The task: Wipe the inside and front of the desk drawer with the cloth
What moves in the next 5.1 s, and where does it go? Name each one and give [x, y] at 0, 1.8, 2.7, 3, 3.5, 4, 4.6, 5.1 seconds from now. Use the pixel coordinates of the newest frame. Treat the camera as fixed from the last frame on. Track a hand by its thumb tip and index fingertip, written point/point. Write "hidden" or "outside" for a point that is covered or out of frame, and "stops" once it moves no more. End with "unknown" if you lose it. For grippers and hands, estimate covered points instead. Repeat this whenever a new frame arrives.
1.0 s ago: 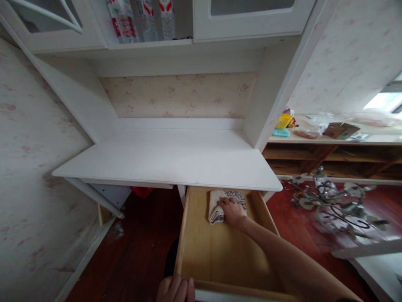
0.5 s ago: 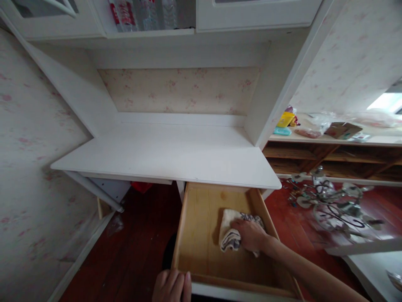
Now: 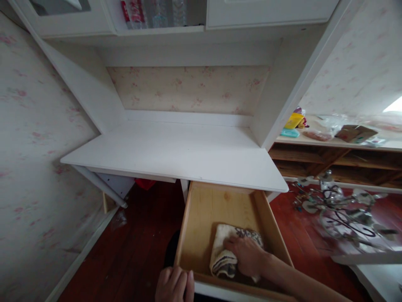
cream patterned cloth: [232, 248] [240, 206] [252, 265] [215, 262] [200, 238] [195, 204] [176, 261] [260, 286]
left hand: [188, 272]/[189, 283] [186, 274]/[189, 284] [189, 274]/[189, 288] [188, 276]/[189, 289] [186, 278]/[189, 283] [186, 277]/[188, 285] [161, 281]/[164, 277] [201, 276]/[204, 272]
right hand: [242, 265]/[228, 253] [238, 205]/[234, 204] [262, 271]/[252, 265] [229, 274]/[218, 264] [198, 231]/[194, 231] [195, 196]/[195, 194] [191, 275]/[178, 268] [285, 291]/[269, 289]

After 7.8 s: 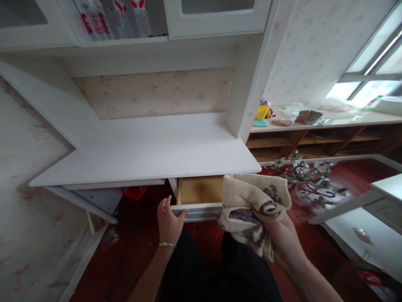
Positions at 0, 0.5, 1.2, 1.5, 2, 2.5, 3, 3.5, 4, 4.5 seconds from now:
cream patterned cloth: [254, 211] [245, 219] [232, 205] [228, 209] [240, 211] [232, 190] [238, 182] [190, 185] [196, 193] [232, 190]
wooden drawer with white front: [207, 196] [214, 185] [211, 182] stops
left hand: [184, 208]/[170, 196] [184, 180]/[187, 169] [238, 212]/[239, 220] [239, 222]/[242, 227] [188, 173]/[191, 173] [167, 165]/[163, 161] stops
right hand: [252, 210]/[254, 196] [254, 210]/[242, 208] [240, 203]/[232, 203] [232, 210]/[227, 211] [237, 205]/[236, 202] [227, 185]/[228, 184] [231, 178]/[235, 176] [185, 180]/[187, 177] [194, 189]/[194, 188] [227, 188]/[230, 184]

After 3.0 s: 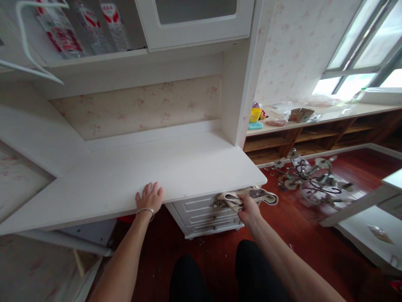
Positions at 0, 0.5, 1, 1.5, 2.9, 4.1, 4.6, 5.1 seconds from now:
cream patterned cloth: [244, 200] [189, 212] [198, 217] [238, 208] [215, 217] [198, 153] [180, 171] [177, 169]
right hand: [235, 195]/[239, 192] [184, 207]/[186, 201] [195, 212]/[196, 211] [233, 206]/[235, 202] [208, 214]/[208, 209] [191, 163]/[192, 157] [185, 182]/[177, 172] [180, 182]/[173, 168]

